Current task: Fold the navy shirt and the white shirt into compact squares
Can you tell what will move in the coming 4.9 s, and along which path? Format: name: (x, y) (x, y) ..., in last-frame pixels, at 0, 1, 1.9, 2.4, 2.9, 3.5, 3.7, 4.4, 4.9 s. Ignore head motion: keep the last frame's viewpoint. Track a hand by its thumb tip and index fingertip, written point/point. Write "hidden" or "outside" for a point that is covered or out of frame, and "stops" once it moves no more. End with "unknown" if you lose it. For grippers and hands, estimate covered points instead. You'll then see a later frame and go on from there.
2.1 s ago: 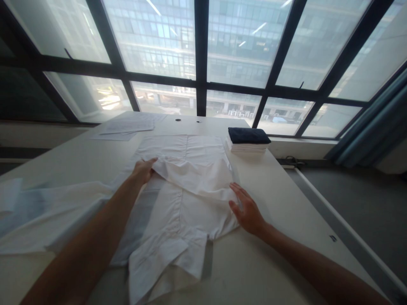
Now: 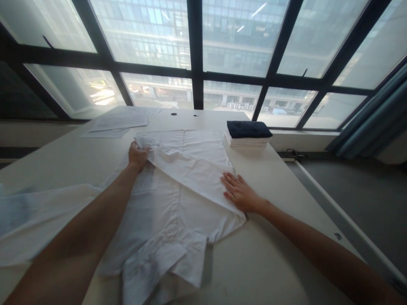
left hand: (150, 149)/(143, 145) (144, 151)/(131, 139) (165, 151)/(163, 145) unknown
right hand: (225, 193)/(220, 179) (210, 176)/(209, 166) (211, 175)/(214, 164) (226, 166)/(229, 158) (213, 210)/(207, 191) (222, 203)/(213, 190) (226, 206)/(215, 196) (210, 172)/(213, 161) unknown

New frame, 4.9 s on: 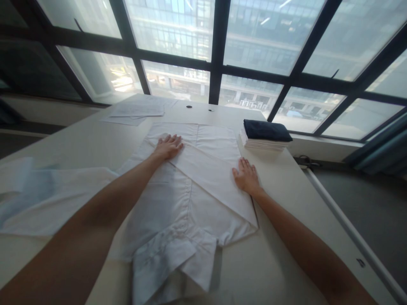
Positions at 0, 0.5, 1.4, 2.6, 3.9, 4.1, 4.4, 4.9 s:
white shirt: (189, 191) (189, 191) (189, 191) (189, 191) (192, 191) (192, 193) (194, 195) (184, 223)
left hand: (182, 144)/(180, 137) (178, 142)/(176, 136) (207, 159)/(210, 149) (186, 158)/(189, 151) outside outside outside (182, 190)/(184, 161)

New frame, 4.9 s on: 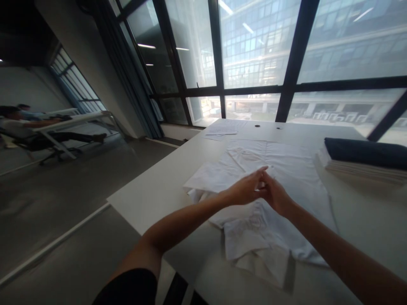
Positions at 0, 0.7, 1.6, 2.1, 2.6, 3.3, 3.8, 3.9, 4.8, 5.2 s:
white shirt: (267, 208) (263, 198) (262, 195) (261, 195) (264, 196) (259, 193) stops
left hand: (262, 186)/(265, 165) (209, 165)/(211, 162) (210, 167)/(215, 163) (213, 169)/(216, 163) (222, 186)/(227, 178) (220, 190)/(226, 179) (230, 176)/(231, 168) (230, 176)/(231, 168) (230, 178)/(232, 169) (220, 178)/(221, 170)

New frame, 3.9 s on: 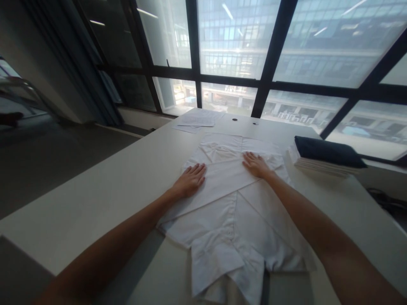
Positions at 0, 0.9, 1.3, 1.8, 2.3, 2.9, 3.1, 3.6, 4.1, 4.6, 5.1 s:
white shirt: (235, 193) (235, 193) (235, 193) (235, 193) (235, 193) (241, 197) (240, 193) (241, 192) (240, 192) (254, 206) (253, 211)
left hand: (204, 178)/(206, 168) (204, 179)/(207, 169) (192, 180)/(194, 170) (200, 194)/(205, 182) (190, 234)/(204, 215) (213, 248)/(215, 248) (214, 231)/(210, 230) (231, 240)/(246, 225) (222, 256)/(230, 223) (257, 259)/(264, 243) (221, 166)/(225, 160)
right hand: (242, 163)/(242, 155) (263, 191)/(263, 180) (264, 190)/(263, 179) (264, 191)/(262, 180) (264, 204)/(255, 198) (273, 267)/(265, 263) (268, 240)/(266, 238) (253, 234)/(244, 219) (246, 250)/(230, 232) (290, 270)/(285, 260) (317, 270)/(318, 250)

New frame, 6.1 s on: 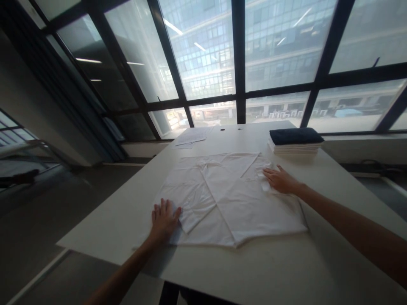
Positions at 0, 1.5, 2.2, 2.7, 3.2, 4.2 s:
white shirt: (221, 197) (224, 196) (224, 197) (224, 195) (225, 179) (228, 179)
left hand: (179, 210)/(175, 201) (175, 202)/(179, 192) (152, 245)/(162, 230) (150, 227)/(154, 223) (159, 187)/(158, 189) (203, 190)/(206, 180)
right hand: (267, 179)/(260, 174) (271, 188)/(264, 178) (292, 225)/(274, 218) (300, 214)/(290, 213) (280, 178)/(283, 179) (247, 185)/(243, 175)

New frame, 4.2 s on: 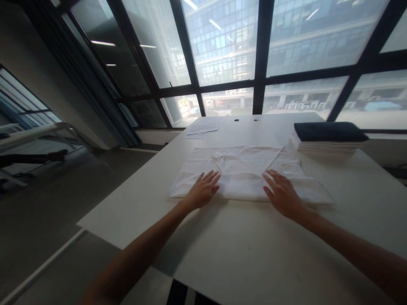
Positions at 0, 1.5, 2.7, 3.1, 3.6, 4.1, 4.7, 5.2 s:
white shirt: (245, 175) (245, 175) (236, 180) (232, 182) (238, 188) (243, 189) (242, 187) (242, 193)
left hand: (216, 186)/(219, 176) (212, 198)/(213, 185) (244, 193)/(247, 181) (216, 189)/(219, 180) (184, 186)/(185, 177) (203, 156)/(200, 153) (198, 150)/(198, 149) (187, 176)/(190, 177)
right hand: (267, 186)/(263, 174) (286, 197)/(275, 185) (281, 188)/(279, 175) (296, 188)/(291, 175) (304, 192)/(298, 178) (276, 156)/(272, 150) (276, 151)/(275, 150) (290, 171)/(286, 174)

